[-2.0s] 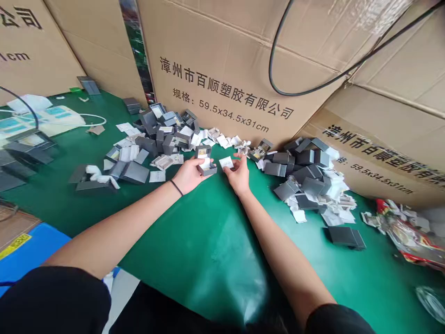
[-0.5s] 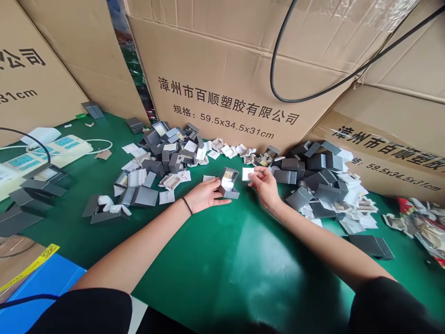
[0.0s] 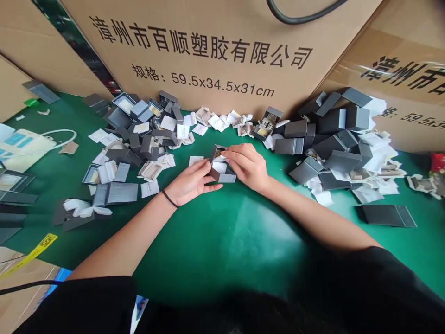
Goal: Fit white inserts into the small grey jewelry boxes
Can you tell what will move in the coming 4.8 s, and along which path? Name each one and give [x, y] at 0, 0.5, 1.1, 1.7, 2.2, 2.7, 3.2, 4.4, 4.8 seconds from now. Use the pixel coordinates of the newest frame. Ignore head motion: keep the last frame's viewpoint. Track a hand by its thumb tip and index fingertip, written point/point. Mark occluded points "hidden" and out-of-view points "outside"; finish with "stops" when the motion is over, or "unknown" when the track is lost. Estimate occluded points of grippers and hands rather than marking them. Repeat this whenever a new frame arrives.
small grey jewelry box: [221, 165] [221, 164] [221, 163] [211, 180] [200, 181] [204, 192] [201, 184] [207, 186] [213, 177]
white cushion insert with flaps: hidden hidden hidden [238, 124] [237, 161] [231, 175] [223, 168] [225, 170] [236, 156]
left hand: [211, 164]/[215, 164] [210, 164]/[215, 162] [209, 163]/[217, 157] [213, 166]/[214, 164] [208, 162]/[217, 165] [216, 174]/[225, 175] [209, 166]/[216, 168] [214, 169]/[220, 170] [220, 174]/[215, 164]
right hand: [229, 161]/[224, 153] [230, 158]/[223, 152] [227, 165]/[214, 155] [238, 116]/[238, 118] [241, 153]/[233, 151] [235, 170]/[224, 153] [231, 176]/[228, 155] [228, 181]/[225, 162] [237, 166]/[233, 150]

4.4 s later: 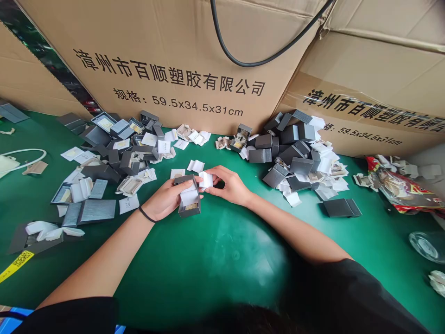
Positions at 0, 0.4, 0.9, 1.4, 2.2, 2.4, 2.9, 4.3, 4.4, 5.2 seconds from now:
small grey jewelry box: [188, 196] [193, 187] [196, 190] [198, 183] stops
white cushion insert with flaps: [205, 180] [216, 168] [214, 168] [208, 176] [208, 184] stops
left hand: [194, 180]/[200, 181] [199, 184]/[196, 176] [194, 200]/[195, 179] [200, 194]/[195, 174] [200, 195]/[196, 174] [201, 195]/[196, 174] [201, 195]/[197, 176] [200, 194]/[197, 175] [201, 194]/[197, 175] [201, 194]/[199, 171]
right hand: [208, 190]/[205, 173] [216, 176]/[213, 162] [215, 177]/[212, 165] [209, 186]/[207, 170] [208, 196]/[209, 180] [209, 196]/[206, 182] [209, 196]/[206, 187] [212, 191]/[211, 186] [211, 190]/[211, 182] [204, 194]/[202, 182]

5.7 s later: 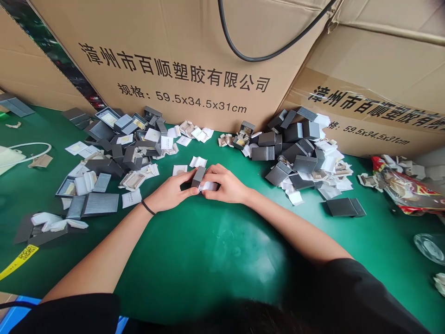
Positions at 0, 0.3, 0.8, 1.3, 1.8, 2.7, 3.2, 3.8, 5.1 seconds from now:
small grey jewelry box: [202, 181] [202, 181] [201, 183] [202, 182] [202, 183] [195, 180] [201, 191] [201, 190] [200, 187]
white cushion insert with flaps: [209, 186] [209, 186] [207, 189] [208, 189] [208, 190] [205, 195] [204, 198] [204, 198] [202, 192]
left hand: [201, 190]/[202, 170] [200, 190]/[202, 170] [200, 193]/[205, 175] [200, 193]/[204, 177] [200, 192]/[204, 173] [200, 188]/[200, 168] [198, 184]/[203, 172] [198, 184]/[204, 173] [195, 181]/[199, 168]
right hand: [204, 194]/[200, 186] [204, 195]/[199, 188] [203, 197]/[200, 193] [203, 197]/[199, 195] [203, 198]/[199, 190] [203, 198]/[200, 191] [196, 211]/[198, 191] [195, 212]/[199, 195] [213, 191]/[208, 190]

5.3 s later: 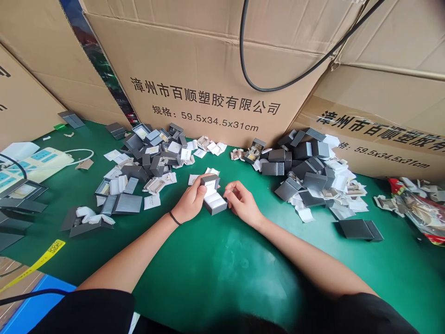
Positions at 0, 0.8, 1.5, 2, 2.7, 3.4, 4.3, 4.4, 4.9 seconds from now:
small grey jewelry box: [213, 194] [222, 195] [219, 190] [219, 192] [219, 185] [222, 189] [223, 193] stops
white cushion insert with flaps: [215, 200] [223, 204] [219, 199] [218, 201] [219, 192] [221, 198] [220, 202] [221, 201] [224, 200]
left hand: [205, 186]/[212, 176] [215, 192]/[220, 181] [216, 187]/[216, 188] [218, 189]/[216, 189] [213, 182]/[215, 184] [221, 193]/[218, 188] [218, 190]/[218, 192] [217, 189]/[218, 191] [219, 193]/[221, 190]

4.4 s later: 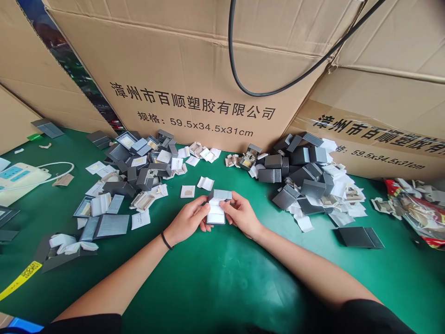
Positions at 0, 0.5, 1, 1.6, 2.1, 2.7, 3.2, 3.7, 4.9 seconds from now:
small grey jewelry box: [218, 206] [221, 205] [227, 208] [225, 204] [238, 192] [346, 150] hidden hidden hidden
left hand: [212, 205]/[213, 204] [214, 209]/[216, 203] [213, 219]/[227, 207] [211, 216]/[226, 203] [225, 205]/[240, 192] [339, 155]/[366, 146] [268, 181]/[281, 170] [148, 187]/[146, 169] [182, 187]/[181, 182]
right hand: [221, 202]/[219, 202] [224, 199]/[218, 200] [222, 211]/[219, 213] [224, 210]/[221, 206] [234, 208]/[228, 185] [348, 177]/[352, 156] [329, 171]/[319, 162] [233, 181]/[240, 193] [218, 206]/[212, 188]

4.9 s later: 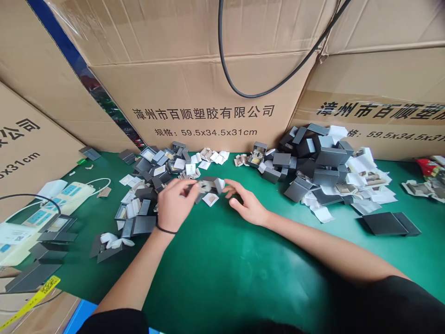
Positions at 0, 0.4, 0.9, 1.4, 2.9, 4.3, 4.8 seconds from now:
small grey jewelry box: [210, 186] [241, 193] [217, 198] [205, 190] [219, 198] [222, 201] [187, 184]
folded white hinge liner: [218, 182] [218, 182] [218, 182] [221, 183] [217, 197] [220, 198] [187, 187]
flat white square insert: [210, 199] [210, 199] [210, 199] [210, 199] [210, 199] [210, 199] [198, 185]
left hand: [197, 186]/[196, 182] [216, 198]/[217, 195] [211, 191]/[215, 192] [197, 185]/[203, 184] [213, 193]/[215, 185] [215, 194]/[219, 189] [178, 180]/[186, 176]
right hand: [230, 200]/[224, 186] [242, 180]/[242, 185] [230, 180]/[223, 188] [224, 180]/[222, 180] [218, 200]/[223, 197] [216, 205]/[226, 198] [203, 188]/[203, 178]

